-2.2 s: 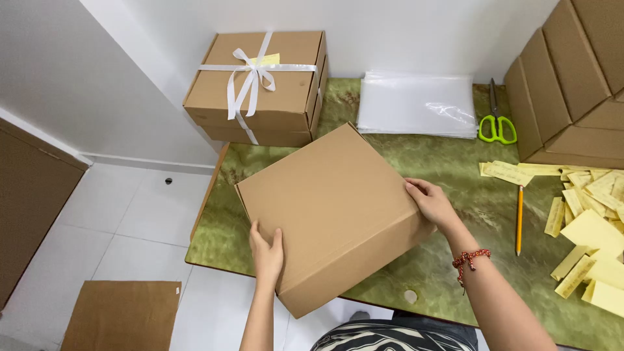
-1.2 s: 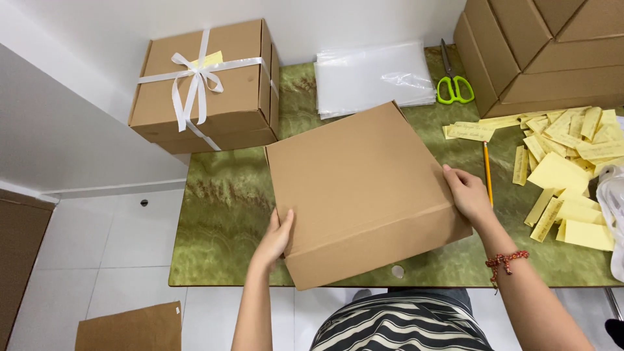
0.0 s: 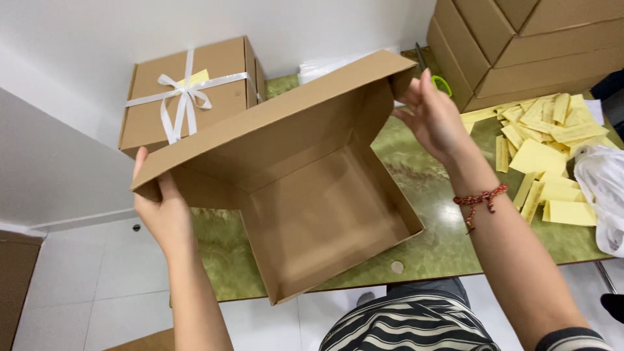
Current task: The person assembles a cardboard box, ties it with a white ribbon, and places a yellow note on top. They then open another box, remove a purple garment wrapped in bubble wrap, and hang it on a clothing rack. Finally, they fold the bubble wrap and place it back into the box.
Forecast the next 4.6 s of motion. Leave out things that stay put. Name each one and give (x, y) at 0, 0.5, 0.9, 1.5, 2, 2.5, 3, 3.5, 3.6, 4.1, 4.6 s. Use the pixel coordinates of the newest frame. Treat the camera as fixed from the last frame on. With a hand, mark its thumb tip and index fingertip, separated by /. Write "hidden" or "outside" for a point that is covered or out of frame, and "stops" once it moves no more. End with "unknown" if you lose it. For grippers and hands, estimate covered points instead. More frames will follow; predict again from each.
plain cardboard box: (312, 185) (312, 184) (316, 188) (361, 176) (360, 162) (361, 152) (374, 118) (387, 112) (388, 109) (396, 111) (396, 112)
left hand: (161, 169)/(137, 147) (160, 161)/(155, 141) (175, 168)/(172, 150) (272, 202)/(261, 178) (298, 227)/(300, 223) (283, 200)/(277, 184) (266, 127)/(258, 121) (260, 104)/(267, 106) (262, 102)/(263, 95) (264, 101)/(270, 88) (265, 101)/(270, 92)
right hand: (428, 79)/(399, 84) (384, 180)/(391, 154) (393, 194)/(388, 175) (465, 160)/(475, 129) (439, 212)/(438, 205) (452, 181)/(461, 151) (481, 105)/(486, 80) (560, 41)/(521, 28) (561, 46)/(507, 42) (564, 52)/(519, 75) (558, 60)/(519, 58)

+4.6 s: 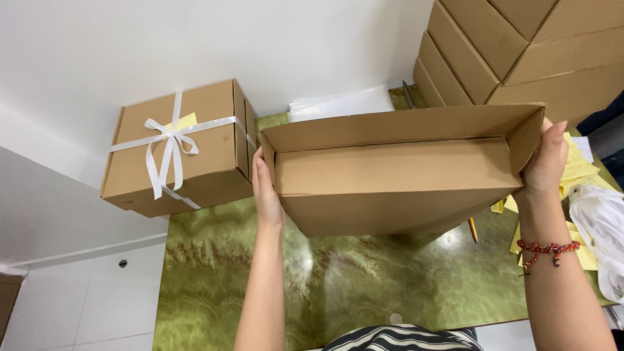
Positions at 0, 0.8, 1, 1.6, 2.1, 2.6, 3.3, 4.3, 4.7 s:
plain cardboard box: (395, 171) (394, 163) (395, 163) (394, 163) (400, 171) (410, 188) (401, 280) outside outside
left hand: (257, 161)/(263, 146) (267, 155)/(265, 142) (268, 155)/(266, 142) (267, 155)/(266, 143) (280, 170)/(292, 147) (286, 189)/(277, 168) (316, 287)/(328, 282) outside outside
right hand: (562, 126)/(517, 114) (546, 114)/(520, 101) (546, 111)/(522, 100) (548, 113)/(521, 101) (524, 130)/(502, 133) (534, 182)/(533, 152) (510, 298)/(497, 292) outside outside

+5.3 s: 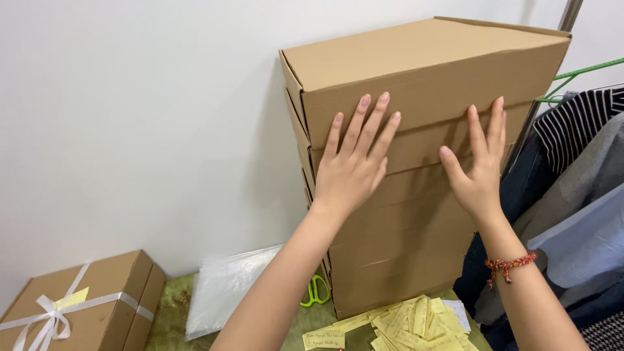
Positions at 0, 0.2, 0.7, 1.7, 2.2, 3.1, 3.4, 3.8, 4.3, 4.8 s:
plain cardboard box: (419, 78) (422, 82) (405, 118) hidden hidden hidden hidden hidden hidden hidden
cardboard gift box with a spot on its lid: (68, 307) (68, 307) (68, 307) (68, 307) (68, 307) (62, 316) (69, 316) outside outside outside
left hand: (379, 152)/(399, 113) (392, 153)/(401, 116) (378, 234)/(395, 214) outside outside outside outside outside outside outside
right hand: (444, 148)/(472, 109) (440, 143)/(473, 109) (411, 228)/(438, 208) outside/(300, 350) outside (87, 333)/outside (104, 334)/(140, 340) outside outside outside

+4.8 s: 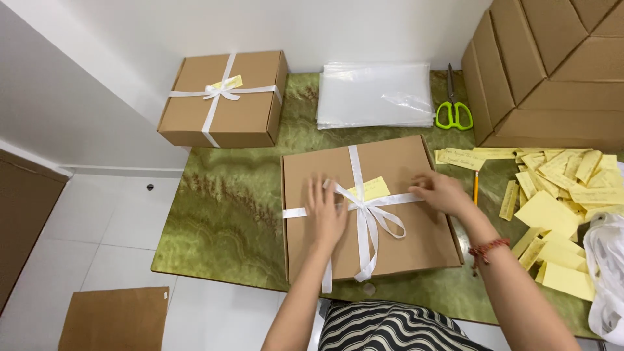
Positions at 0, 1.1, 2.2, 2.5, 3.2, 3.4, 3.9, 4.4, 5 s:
yellow paper note: (369, 190) (411, 172) (437, 178) (434, 184) (428, 184) (427, 182) (433, 183) (433, 188) (448, 191)
left hand: (346, 201)/(335, 180) (379, 186)/(376, 166) (425, 189)/(428, 168) (423, 192)/(426, 173) (427, 187)/(425, 185) (425, 181)/(420, 179) (422, 178)/(423, 175) (423, 183)/(427, 182) (434, 179)/(432, 182)
right hand: (411, 191)/(413, 179) (421, 176)/(422, 155) (445, 184)/(446, 161) (441, 183)/(443, 167) (436, 185)/(430, 179) (436, 185)/(434, 176) (435, 183)/(433, 176) (436, 189)/(433, 181) (458, 192)/(457, 194)

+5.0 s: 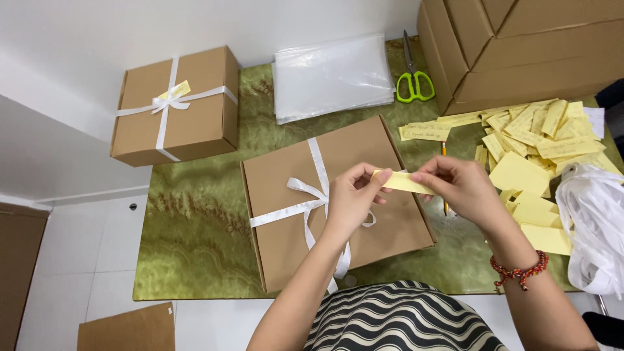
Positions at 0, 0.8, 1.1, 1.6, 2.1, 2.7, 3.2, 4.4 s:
yellow paper note: (404, 182) (470, 244) (489, 266) (515, 261) (552, 238) (508, 234) stops
white ribbon: (322, 201) (322, 201) (322, 201) (322, 201) (322, 201) (322, 201) (329, 197) (333, 193)
left hand: (387, 172)/(388, 174) (443, 225)/(445, 226) (471, 245)/(473, 244) (494, 235)/(494, 236) (445, 202)/(449, 201) (314, 198)/(315, 194) (316, 220)/(304, 209) (313, 175)/(303, 162)
right hand: (416, 180)/(416, 182) (473, 237)/(473, 234) (485, 258)/(483, 255) (526, 272)/(527, 273) (551, 240)/(549, 251) (435, 211)/(436, 203) (333, 221)/(341, 213) (373, 209)/(372, 200)

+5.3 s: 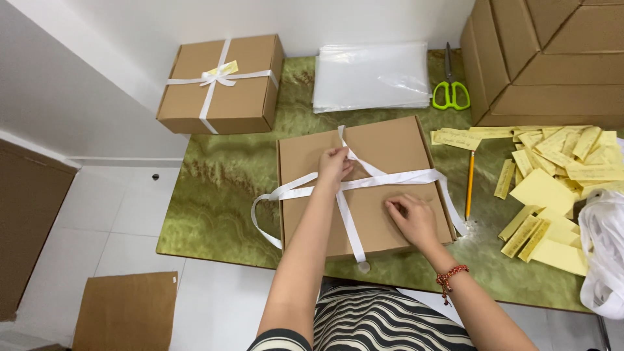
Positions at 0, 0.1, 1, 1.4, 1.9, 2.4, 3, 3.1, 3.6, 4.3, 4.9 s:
cardboard gift box with a spot on its lid: (361, 187) (361, 187) (361, 187) (361, 187) (361, 187) (361, 187) (361, 187) (361, 187) (361, 187) (338, 177) (320, 185)
white ribbon: (361, 179) (357, 180) (335, 182) (365, 180) (400, 172) (369, 178) (363, 182) (359, 178) (359, 178) (359, 178) (338, 160)
left hand: (350, 147)/(345, 148) (338, 139)/(330, 141) (283, 193)/(267, 183) (334, 188)/(330, 180) (423, 205)/(427, 199) (357, 210)/(364, 200) (357, 213)/(361, 196) (350, 215)/(355, 197) (332, 218)/(338, 200) (280, 217)/(283, 201) (293, 177)/(287, 167)
right hand: (387, 205)/(384, 201) (387, 203)/(386, 200) (343, 216)/(349, 210) (426, 168)/(425, 153) (494, 137)/(485, 130) (428, 185)/(437, 169) (463, 214)/(488, 184) (451, 209)/(468, 186) (421, 251)/(452, 247) (367, 219)/(370, 238) (362, 201)/(368, 209)

